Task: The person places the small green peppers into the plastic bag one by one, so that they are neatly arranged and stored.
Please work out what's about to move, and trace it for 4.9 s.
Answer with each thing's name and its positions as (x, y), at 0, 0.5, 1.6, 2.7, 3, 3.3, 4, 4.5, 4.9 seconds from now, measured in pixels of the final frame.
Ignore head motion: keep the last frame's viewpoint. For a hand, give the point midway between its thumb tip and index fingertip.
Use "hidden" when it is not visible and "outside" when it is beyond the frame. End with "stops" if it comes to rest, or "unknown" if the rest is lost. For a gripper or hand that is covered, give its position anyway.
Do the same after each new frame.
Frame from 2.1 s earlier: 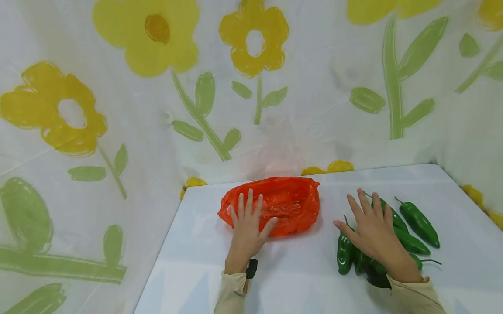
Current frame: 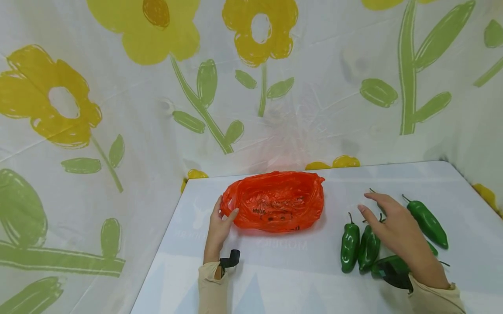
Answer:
right hand: (361, 202) (371, 200) (455, 201) (438, 216) (435, 219) (434, 221) stops

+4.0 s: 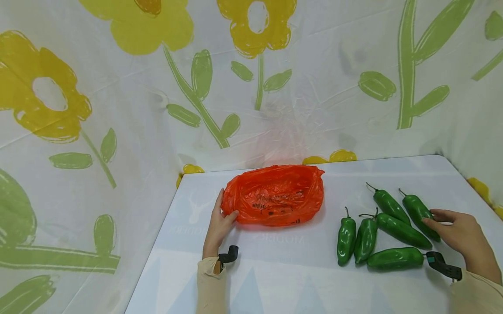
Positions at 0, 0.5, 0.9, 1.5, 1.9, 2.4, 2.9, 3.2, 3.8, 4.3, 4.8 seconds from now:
small green pepper: (421, 216) (422, 217) (422, 216) (417, 209) (410, 205) (401, 202) (392, 200) (387, 198) (377, 198) (368, 199) (354, 199)
right hand: (431, 217) (431, 218) (432, 216) (428, 209) (421, 204) (412, 201) (400, 200) (393, 199) (383, 199) (374, 199) (359, 200)

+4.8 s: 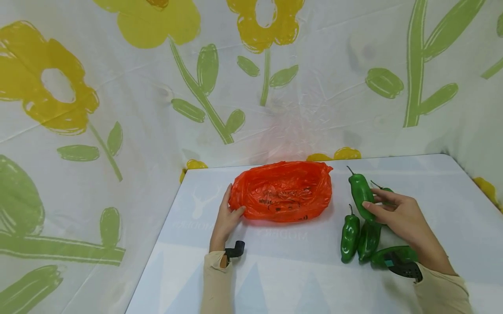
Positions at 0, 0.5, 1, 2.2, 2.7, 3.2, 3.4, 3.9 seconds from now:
small green pepper: (362, 196) (354, 195) (341, 194) (315, 194) (305, 192) (296, 191) (294, 190) (285, 190)
right hand: (367, 197) (358, 195) (343, 194) (317, 194) (306, 191) (298, 189) (295, 189) (285, 188)

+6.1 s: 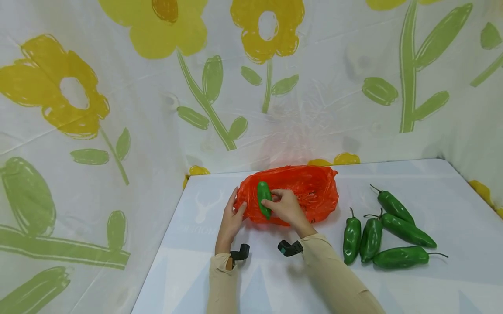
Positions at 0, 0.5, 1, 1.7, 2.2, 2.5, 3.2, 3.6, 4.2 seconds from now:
right hand: (264, 197) (262, 197) (260, 199) (257, 204) stops

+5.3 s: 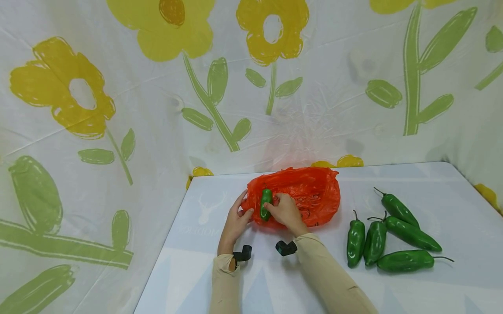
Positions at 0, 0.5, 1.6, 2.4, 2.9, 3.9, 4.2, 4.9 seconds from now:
right hand: (266, 204) (275, 189) (324, 184) (365, 183) (387, 181) (407, 188) (404, 193) (403, 201)

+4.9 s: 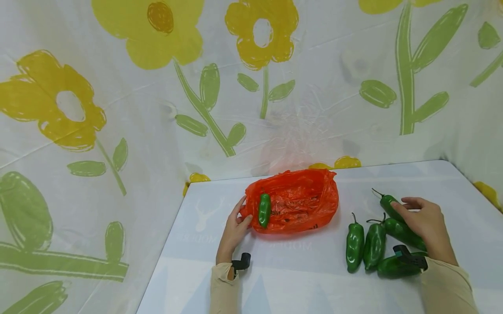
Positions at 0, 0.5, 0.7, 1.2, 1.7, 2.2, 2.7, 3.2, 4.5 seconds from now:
small green pepper: (397, 210) (397, 210) (397, 210) (395, 209) (396, 209) (398, 206) (399, 201) (395, 199) (380, 197)
right hand: (401, 201) (404, 203) (404, 205) (404, 209) (406, 211) (408, 207) (408, 200) (403, 195) (385, 192)

